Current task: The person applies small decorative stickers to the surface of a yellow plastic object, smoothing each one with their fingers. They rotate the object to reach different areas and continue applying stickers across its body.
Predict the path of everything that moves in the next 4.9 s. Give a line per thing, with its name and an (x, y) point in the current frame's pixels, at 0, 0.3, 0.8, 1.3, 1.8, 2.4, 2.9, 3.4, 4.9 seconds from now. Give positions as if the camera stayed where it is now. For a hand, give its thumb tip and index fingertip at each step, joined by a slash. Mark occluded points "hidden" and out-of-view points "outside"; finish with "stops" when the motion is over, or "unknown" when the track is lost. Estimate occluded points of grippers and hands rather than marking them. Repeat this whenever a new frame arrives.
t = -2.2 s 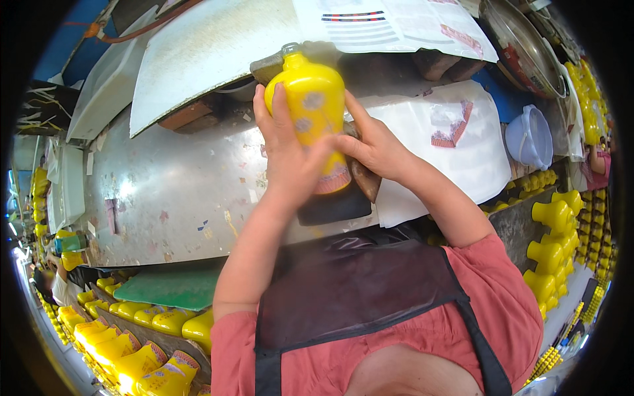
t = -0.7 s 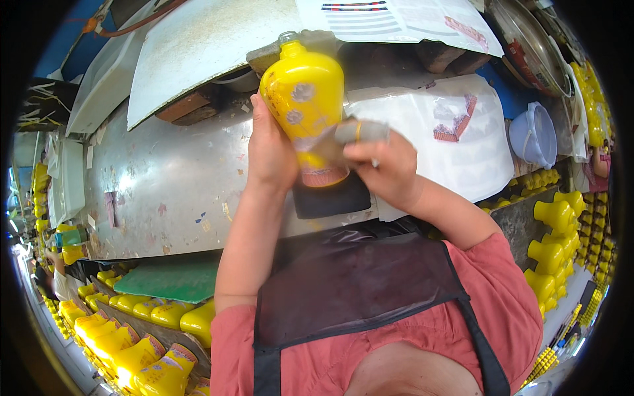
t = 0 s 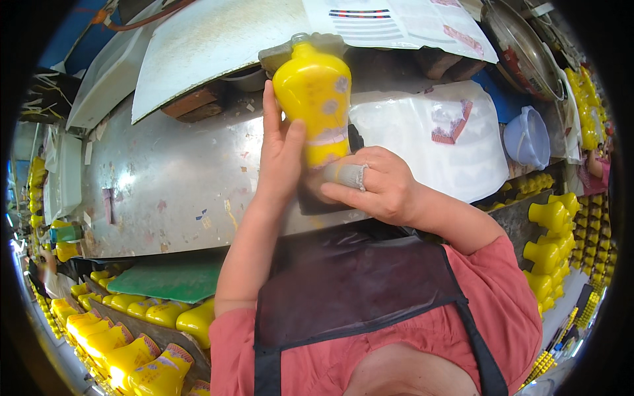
brown flat scraper: (319, 184) (331, 148) (349, 91) (355, 99) (343, 85) (306, 49) (356, 80) (370, 90) (362, 137)
left hand: (296, 115)/(270, 81) (262, 119)/(274, 85) (292, 109)/(285, 82) (273, 98)/(279, 78) (315, 109)/(274, 82) (304, 74)/(287, 69) (307, 73)/(295, 64) (307, 72)/(299, 69) (315, 91)/(298, 66)
right hand: (343, 180)/(331, 176) (328, 191)/(315, 180) (351, 113)/(343, 97) (354, 117)/(356, 101) (341, 93)/(341, 68) (312, 41)/(306, 26) (360, 60)/(353, 50) (363, 58)/(360, 62) (334, 102)/(314, 68)

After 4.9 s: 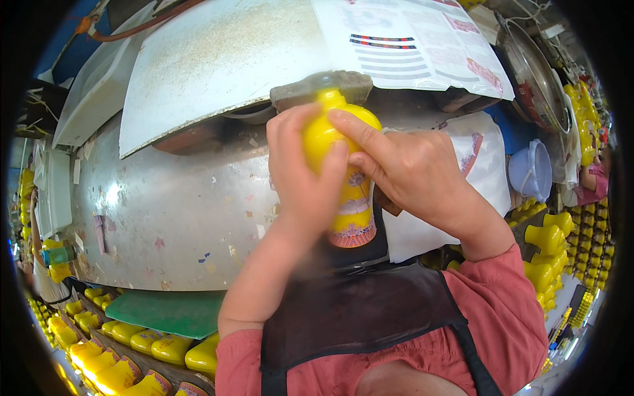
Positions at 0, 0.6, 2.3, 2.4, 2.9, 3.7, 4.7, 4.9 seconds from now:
yellow vase-shaped bottle: (345, 168) (344, 168) (334, 161) (329, 160) (324, 156) (337, 163) stops
brown flat scraper: (388, 203) (369, 129) (365, 185) (367, 162) (349, 203) hidden (346, 104) (340, 89)
left hand: (337, 143)/(317, 110) (293, 121)/(308, 108) (282, 131)/(293, 107) (270, 128)/(291, 108) (263, 124)/(313, 111) (268, 154)/(285, 113) (311, 125)/(304, 103) (315, 129)/(295, 104)
right hand: (357, 158)/(338, 117) (371, 123)/(366, 97) (378, 183)/(376, 175) (382, 178)/(384, 171) (368, 209)/(370, 208) (346, 231)/(328, 222) (351, 89)/(341, 68) (351, 81)/(347, 63)

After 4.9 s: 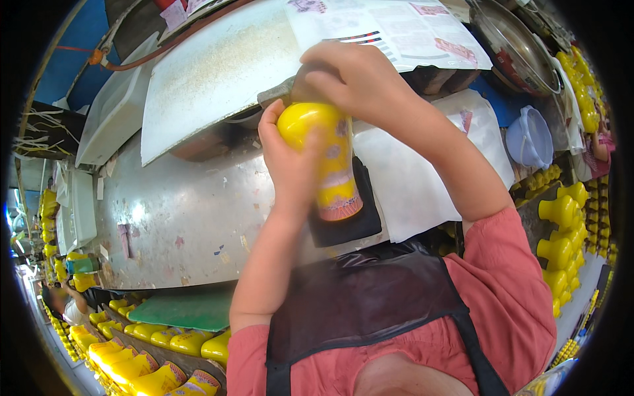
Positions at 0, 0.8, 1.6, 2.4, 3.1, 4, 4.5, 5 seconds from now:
brown flat scraper: (311, 85) (342, 175) (338, 179) (472, 103) (477, 111) (445, 194) (451, 232) (451, 246)
translucent decal with pink lettering: (456, 50) (456, 50) (456, 50) (456, 50) (459, 60) (362, 161) (385, 215) (386, 235)
left hand: (299, 122)/(283, 105) (237, 145)/(287, 122) (253, 138)/(289, 122) (306, 159)/(275, 131) (301, 144)/(271, 120) (354, 163)/(349, 144) (384, 209)/(378, 183) (385, 231)/(380, 200)
right hand: (318, 77)/(314, 63) (353, 178)/(356, 171) (355, 192)/(353, 191) (474, 68)/(468, 55) (461, 72)/(460, 67) (374, 162)/(377, 150) (397, 218)/(397, 199) (401, 230)/(390, 204)

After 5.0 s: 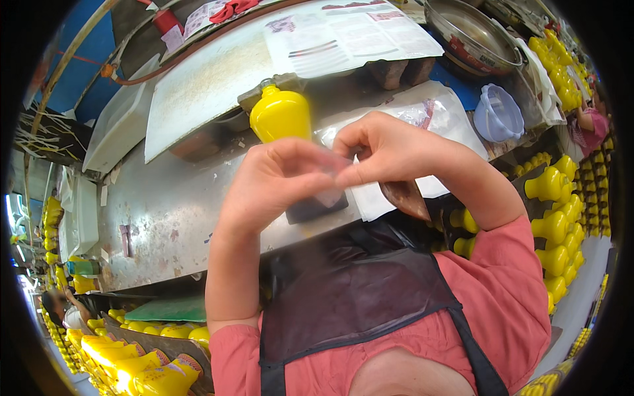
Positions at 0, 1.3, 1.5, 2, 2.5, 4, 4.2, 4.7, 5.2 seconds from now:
brown flat scraper: (404, 197) (380, 167) (395, 102) (342, 126) hidden (331, 152) (332, 154) (335, 151) (352, 175)
translucent decal with pink lettering: (332, 183) (314, 158) (323, 95) (271, 92) (283, 117) (281, 127) (281, 125) (284, 124) (290, 128)
left hand: (332, 181)/(327, 159) (300, 156)/(294, 141) (280, 137)/(256, 117) (288, 135)/(258, 119) (276, 131)/(258, 116) (299, 144)/(255, 117) (295, 141)/(259, 111) (296, 142)/(260, 109) (283, 159)/(253, 135)
right hand: (348, 181)/(341, 167) (323, 141)/(322, 142) (329, 77)/(327, 85) (294, 103)/(289, 88) (312, 178)/(302, 148) (291, 126)/(274, 99) (295, 133)/(275, 105) (297, 135)/(278, 101) (315, 150)/(312, 93)

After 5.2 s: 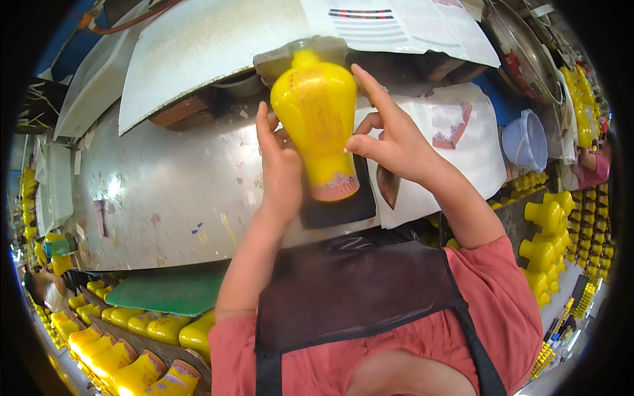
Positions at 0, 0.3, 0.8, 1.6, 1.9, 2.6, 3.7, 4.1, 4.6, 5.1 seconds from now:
brown flat scraper: (388, 184) (389, 186) (381, 184) (374, 188) (374, 188) (376, 187) (373, 190) (375, 190) (386, 181) (392, 194)
translucent decal with pink lettering: (319, 109) (321, 109) (320, 108) (317, 110) (316, 111) (317, 109) (318, 110) (319, 110) (320, 110) (287, 128)
left hand: (304, 146)/(263, 106) (291, 139)/(266, 103) (312, 143)/(270, 100) (309, 136)/(268, 95) (308, 137)/(268, 95) (295, 131)/(266, 95) (317, 140)/(265, 99) (318, 140)/(265, 98) (296, 139)/(263, 101) (248, 115)/(280, 99)
right hand: (348, 143)/(354, 68) (347, 143)/(353, 78) (342, 145)/(353, 73) (337, 141)/(353, 74) (335, 144)/(352, 75) (337, 142)/(352, 74) (338, 142)/(354, 75) (340, 141)/(355, 76) (355, 126)/(353, 81) (372, 131)/(345, 89)

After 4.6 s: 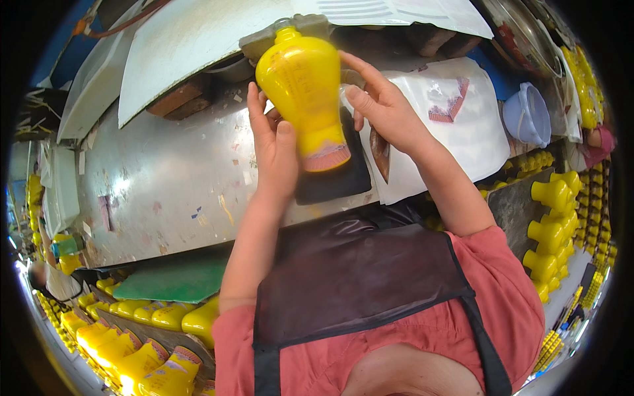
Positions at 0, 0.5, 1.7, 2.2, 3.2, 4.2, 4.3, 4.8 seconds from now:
brown flat scraper: (380, 153) (386, 165) (370, 166) (370, 166) (385, 132) (385, 127) (382, 129) (365, 136)
translucent decal with pink lettering: (308, 86) (275, 104) (292, 88) (296, 88) (325, 87) (334, 83) (332, 84) (317, 103)
left hand: (285, 115)/(252, 82) (237, 95)/(270, 80) (301, 120)/(246, 82) (300, 119)/(248, 82) (238, 114)/(264, 87) (254, 95)/(266, 66) (260, 93)/(269, 66) (296, 82)/(265, 58)
right hand: (344, 99)/(340, 57) (361, 103)/(330, 62) (322, 122)/(337, 61) (321, 122)/(337, 60) (357, 57)/(340, 64) (357, 51)/(334, 70) (356, 52)/(337, 66) (312, 77)/(321, 39)

